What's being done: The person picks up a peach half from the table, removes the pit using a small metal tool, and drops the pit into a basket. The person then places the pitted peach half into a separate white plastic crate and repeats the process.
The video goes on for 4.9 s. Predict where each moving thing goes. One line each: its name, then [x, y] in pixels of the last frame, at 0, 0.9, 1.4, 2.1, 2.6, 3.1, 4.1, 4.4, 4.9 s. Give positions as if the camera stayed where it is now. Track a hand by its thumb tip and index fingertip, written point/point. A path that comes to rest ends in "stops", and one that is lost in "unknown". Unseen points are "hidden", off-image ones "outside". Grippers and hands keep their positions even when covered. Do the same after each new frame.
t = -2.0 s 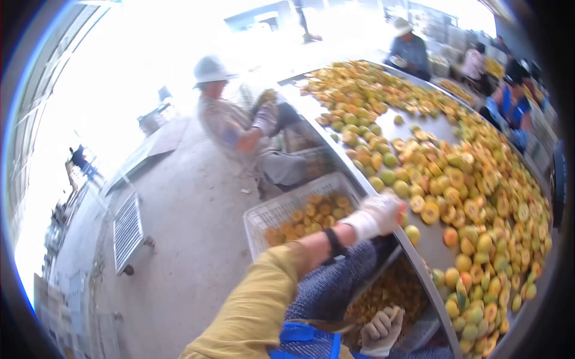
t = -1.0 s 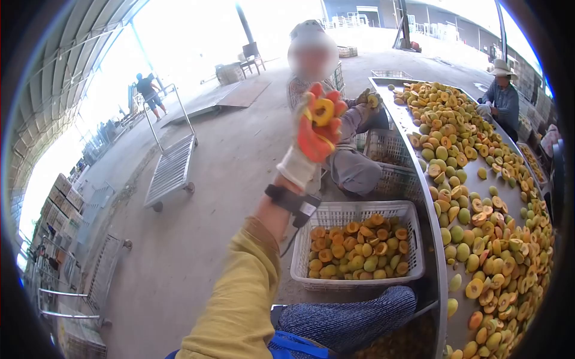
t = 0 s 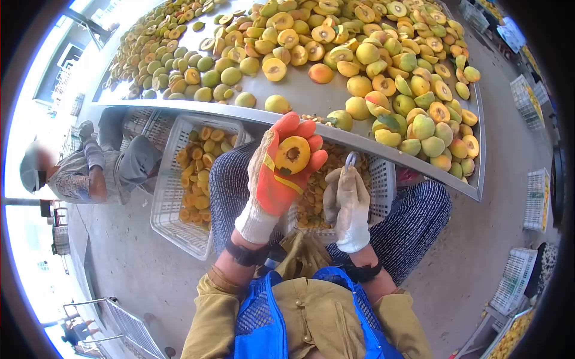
small metal pitting tool: [350, 162] [347, 160] [349, 164] [349, 164] [338, 166] [314, 175] hidden hidden hidden
yellow peach half with dark blemish: [292, 155] [326, 166] [301, 160] [327, 169] [319, 176] [317, 173] [321, 171] hidden hidden
left hand: [271, 131]/[292, 119] [321, 159]/[330, 140] [284, 147]/[293, 139] [307, 156]/[318, 143] [325, 162]/[318, 157] [311, 156]/[322, 150] [317, 155]/[323, 153] [316, 158]/[332, 163] [318, 184]/[321, 183]
right hand: [346, 171]/[330, 182] [335, 168]/[330, 172] [336, 178]/[334, 182] [333, 174]/[331, 172] [325, 174]/[322, 175] [312, 187]/[311, 192] [316, 188]/[304, 184] [331, 180]/[326, 212] [318, 185]/[313, 213]

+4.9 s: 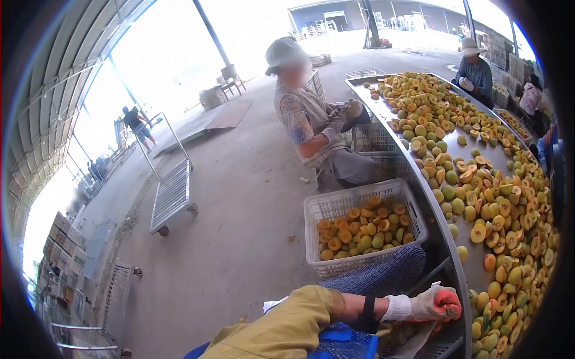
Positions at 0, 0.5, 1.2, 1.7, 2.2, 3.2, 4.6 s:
yellow peach half: [462, 254] [462, 254] [462, 254] [462, 254] [462, 254] [462, 254] [448, 285]
left hand: [454, 313]/[452, 314] [454, 311]/[455, 312] [460, 313]/[458, 315] [459, 314]/[455, 313] [464, 317]/[462, 314] [470, 315]/[464, 326] [462, 272]/[466, 280]
right hand: [438, 315]/[420, 325] [435, 313]/[418, 319] [434, 310]/[418, 310] [434, 309]/[418, 305] [444, 321]/[430, 310] [459, 340]/[436, 344] [449, 317]/[443, 314]

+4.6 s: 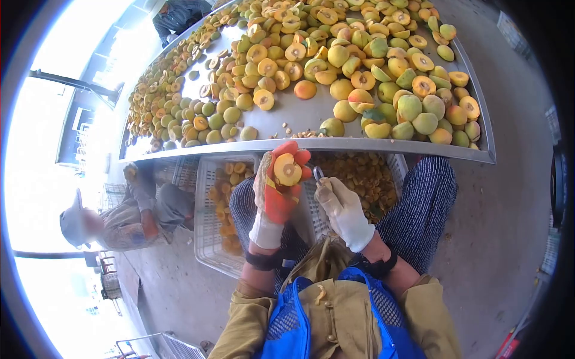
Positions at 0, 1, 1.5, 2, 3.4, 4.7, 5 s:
small metal pitting tool: [318, 176] [334, 171] [321, 179] [311, 184] hidden [319, 177] [322, 173]
yellow peach half: [287, 170] [321, 178] [300, 181] [309, 180] hidden hidden hidden
greenish-yellow peach half: [248, 134] [248, 134] [248, 134] [248, 134] [248, 134] [258, 145] [311, 174]
left hand: [270, 155]/[289, 146] [314, 174]/[327, 161] [289, 169]/[299, 151] [295, 168]/[310, 155] [325, 179]/[331, 178] [241, 132]/[260, 123] [295, 161]/[312, 148]
right hand: [319, 188]/[316, 190] [324, 188]/[331, 178] [323, 192]/[327, 190] [305, 198]/[315, 188] [317, 201]/[320, 223] [317, 187]/[314, 197] [317, 184]/[315, 186]

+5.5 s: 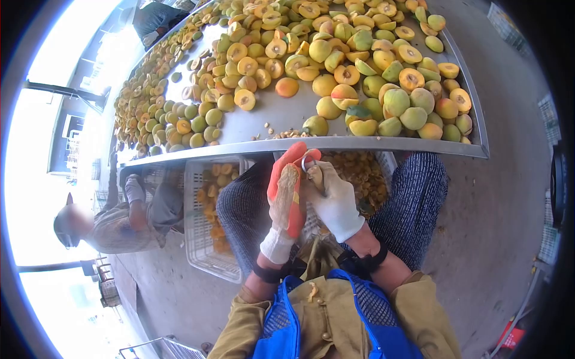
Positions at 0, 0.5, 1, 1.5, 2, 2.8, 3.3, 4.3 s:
small metal pitting tool: [310, 168] [318, 175] [323, 162] [318, 186] [307, 184] hidden hidden hidden
left hand: [294, 170]/[301, 148] [291, 171]/[301, 150] [302, 172]/[308, 153] [291, 166]/[299, 149] [293, 165]/[302, 152] [304, 164]/[311, 151] [318, 163]/[326, 150] [210, 253]/[205, 246]
right hand: [307, 181]/[311, 166] [305, 190]/[309, 180] [313, 177]/[315, 173] [307, 201]/[305, 197] [305, 193]/[313, 195] [306, 201]/[301, 215] [314, 194]/[313, 213] [320, 186]/[311, 201]

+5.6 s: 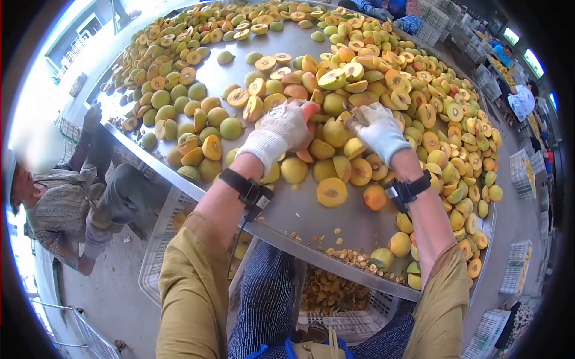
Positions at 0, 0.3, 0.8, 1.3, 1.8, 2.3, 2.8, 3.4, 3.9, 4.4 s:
small metal pitting tool: [350, 111] [350, 172] [444, 287] outside [396, 329] [368, 331] [356, 323] [357, 322] hidden hidden
bunch of peach halves: [331, 144] [326, 199] [348, 197] stops
large orange-yellow peach half: hidden hidden [379, 321] outside [371, 349] [356, 330] [365, 333] [372, 336] [374, 333] [385, 337]
left hand: [308, 127]/[314, 111] [307, 186]/[313, 165] [353, 330]/[405, 313] outside outside/[392, 323] [360, 334]/[363, 302] [364, 333]/[372, 310] [374, 338]/[379, 315] [378, 335]/[380, 311] [393, 337]/[392, 317]
right hand: [350, 122]/[358, 112] [353, 186]/[359, 172] [422, 317]/[403, 290] outside [373, 345]/[384, 328] [363, 344]/[357, 336] [349, 338]/[349, 329] [351, 334]/[350, 327] [349, 333]/[340, 325] [359, 333]/[348, 320]

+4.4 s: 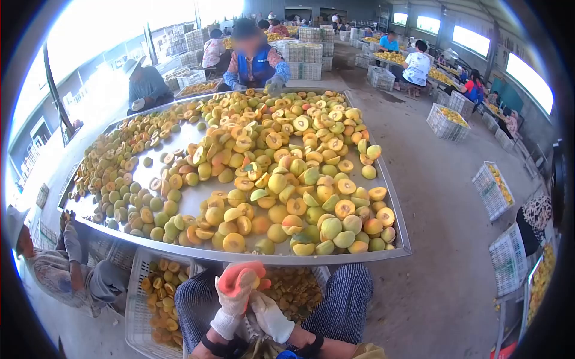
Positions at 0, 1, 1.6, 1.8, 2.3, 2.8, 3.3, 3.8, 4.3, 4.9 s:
small metal pitting tool: hidden hidden [261, 301] [258, 294] [269, 279] [272, 275] [246, 291] [260, 289] [276, 286] [262, 292]
orange-yellow peach half: hidden hidden hidden hidden [213, 232] [258, 292] [239, 284] [251, 287] hidden hidden
left hand: [250, 274]/[256, 266] [268, 293]/[275, 284] [139, 273]/[134, 260] [167, 254]/[163, 239] [209, 237]/[212, 223] [237, 279]/[245, 265] [232, 272]/[239, 260] [246, 276]/[254, 271] [200, 252]/[205, 248] [209, 239]/[205, 230]
right hand: [250, 295]/[242, 290] [263, 302]/[267, 324] [271, 294]/[263, 304] [268, 288]/[256, 304] [277, 275]/[262, 292] [271, 282]/[263, 283] [247, 299]/[247, 302] [248, 302]/[243, 305] [289, 286]/[284, 305] [264, 289]/[254, 301]

